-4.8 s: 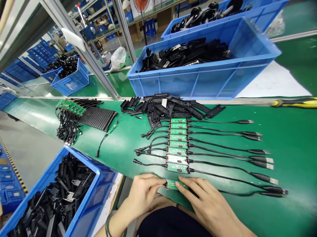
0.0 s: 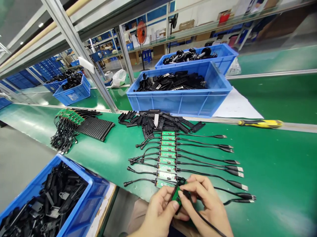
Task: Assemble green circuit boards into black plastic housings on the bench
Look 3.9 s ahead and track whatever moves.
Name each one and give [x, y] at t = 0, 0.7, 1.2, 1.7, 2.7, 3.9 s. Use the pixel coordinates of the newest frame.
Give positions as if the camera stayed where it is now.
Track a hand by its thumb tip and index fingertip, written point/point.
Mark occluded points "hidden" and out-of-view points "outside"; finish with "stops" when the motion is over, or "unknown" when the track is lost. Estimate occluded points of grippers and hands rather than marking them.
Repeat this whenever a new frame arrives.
green circuit board with cables: [177, 196] [170, 197] [167, 202] [169, 203] [160, 200] [161, 198]
black plastic housing base: [178, 188] [166, 195] [168, 204] [169, 205] [160, 204] [160, 202]
left hand: [181, 202]/[184, 197] [167, 199]/[171, 197] [162, 194]/[165, 199] [163, 195]/[164, 200] [148, 199]/[154, 193] [151, 198]/[154, 192]

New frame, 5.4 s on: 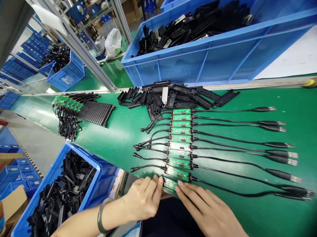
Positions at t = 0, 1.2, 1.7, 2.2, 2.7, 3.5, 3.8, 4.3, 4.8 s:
green circuit board with cables: [170, 185] [180, 186] stops
yellow and black screwdriver: [311, 82] [311, 82] outside [289, 127] [233, 213] [212, 157] [204, 145] [218, 122] [224, 108]
left hand: [157, 190]/[162, 179] [188, 195]/[192, 160] [191, 199]/[193, 161] [203, 214]/[182, 157] [205, 213]/[181, 157] [205, 215]/[181, 157] [205, 213]/[182, 157] [207, 215]/[183, 154] [196, 148]/[186, 116]
right hand: [193, 203]/[175, 191] [275, 216]/[248, 201] outside/[308, 80] unknown

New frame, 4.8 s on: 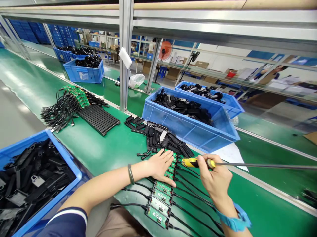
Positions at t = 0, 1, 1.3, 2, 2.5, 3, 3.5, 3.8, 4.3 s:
yellow and black screwdriver: [206, 163] [188, 148] [185, 138] [174, 149] [177, 154] [170, 167] [177, 180] [165, 181] [162, 197]
left hand: [177, 186]/[175, 158] [179, 189]/[175, 158] [184, 226]/[182, 189] [173, 219]/[177, 196] [179, 233]/[177, 196] [180, 235]/[177, 195] outside/[178, 195] outside/[178, 195] outside/[181, 208]
right hand: [194, 157]/[195, 161] [181, 144]/[184, 148] [179, 134]/[182, 137] [172, 143]/[174, 148] [170, 151]/[172, 154] [168, 161]/[170, 166] [166, 173]/[166, 177] [159, 176]/[160, 181] [161, 190]/[161, 194]

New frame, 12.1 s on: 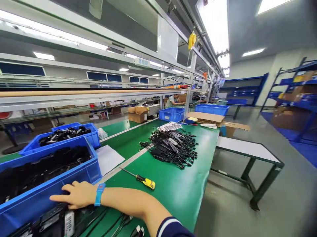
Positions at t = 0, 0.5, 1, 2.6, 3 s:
black plastic housing cover: hidden [80, 227] outside hidden hidden
right hand: [64, 208]/[50, 202] outside outside unknown

